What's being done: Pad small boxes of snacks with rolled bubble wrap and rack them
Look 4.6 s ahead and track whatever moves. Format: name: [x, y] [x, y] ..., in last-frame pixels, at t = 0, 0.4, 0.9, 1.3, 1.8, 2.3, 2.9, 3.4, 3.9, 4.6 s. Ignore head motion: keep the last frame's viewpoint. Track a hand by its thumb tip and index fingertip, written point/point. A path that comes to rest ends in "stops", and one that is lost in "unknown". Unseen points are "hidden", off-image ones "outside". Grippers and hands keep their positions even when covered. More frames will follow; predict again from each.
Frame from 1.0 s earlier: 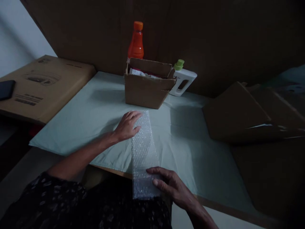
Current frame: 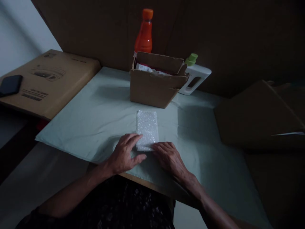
small open cardboard box of snacks: [155, 82] [155, 82] [155, 82] [155, 82] [155, 82] [155, 82] [156, 82] [156, 79] [156, 84] [166, 106]
bubble wrap strip: [147, 132] [146, 138] [144, 140] [146, 133] [144, 143] [163, 131] [149, 79] hidden hidden hidden
left hand: [143, 153]/[143, 136] [136, 147]/[140, 137] [136, 148]/[141, 139] [134, 143]/[131, 130] [140, 143]/[138, 130] [138, 81]/[142, 67] [135, 89]/[142, 85] [135, 84]/[137, 69] [141, 93]/[137, 81] [145, 123]/[141, 105]
right hand: [154, 151]/[149, 149] [155, 152]/[153, 144] [153, 152]/[150, 145] [151, 142]/[148, 137] [151, 147]/[148, 138] [169, 130]/[165, 133] [158, 77]/[156, 77] [158, 78]/[158, 76] [169, 96]/[169, 94] [186, 133]/[191, 120]

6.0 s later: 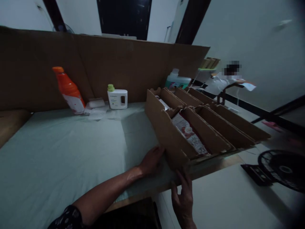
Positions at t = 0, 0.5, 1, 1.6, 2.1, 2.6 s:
small open cardboard box of snacks: [185, 140] [179, 137] stops
left hand: [161, 166]/[166, 150] [128, 178]/[130, 163] [128, 185]/[130, 172] [123, 186]/[130, 177] [122, 185]/[129, 176] [133, 176]/[139, 171]

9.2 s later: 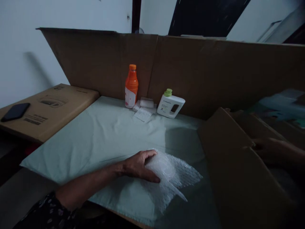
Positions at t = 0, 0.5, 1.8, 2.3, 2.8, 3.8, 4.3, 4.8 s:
small open cardboard box of snacks: [262, 188] [262, 188] [262, 188] [262, 188] [262, 188] [262, 188] [262, 188] [263, 206]
bunch of bubble wrap pieces: [169, 176] [132, 123] [144, 116] [140, 115] [136, 113] [140, 112] [143, 114] [143, 114]
bubble wrap strip: hidden hidden hidden [157, 142] [137, 167] [137, 167] [137, 167] [130, 186]
left hand: [161, 186]/[161, 166] [127, 123]/[129, 121] [141, 127]/[141, 122] [141, 125]/[140, 121] [140, 125]/[140, 121] [138, 127]/[140, 121] [138, 127]/[139, 124] [139, 171]/[142, 168]

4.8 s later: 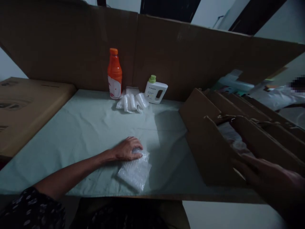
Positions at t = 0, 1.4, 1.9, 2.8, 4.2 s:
small open cardboard box of snacks: [228, 151] [145, 111] [144, 110] [145, 111] [143, 107]
bubble wrap strip: [135, 170] [131, 172] [131, 172] [131, 172] [147, 150]
left hand: [141, 155]/[142, 151] [125, 123]/[123, 115] [125, 124]/[123, 115] [124, 125]/[122, 116] [119, 130]/[118, 124]
right hand: [233, 161]/[239, 158] [153, 125]/[154, 122] [161, 114]/[167, 107] [167, 117]/[175, 109] [154, 138]/[151, 143]

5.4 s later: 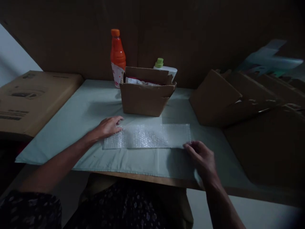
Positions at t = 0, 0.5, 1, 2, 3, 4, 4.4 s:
bubble wrap strip: [147, 136] [144, 137] [142, 138] [148, 162] [146, 141] [143, 144] [143, 146]
left hand: [120, 128]/[123, 122] [133, 152]/[138, 139] [113, 143]/[117, 140] [123, 190]/[143, 173] [140, 165]/[142, 151] [135, 149]/[137, 141] [136, 155]/[140, 145]
right hand: [186, 145]/[188, 145] [154, 146]/[149, 139] [173, 137]/[173, 135] [163, 205]/[150, 188] [155, 165]/[148, 162] [153, 156]/[149, 149] [152, 156]/[146, 152]

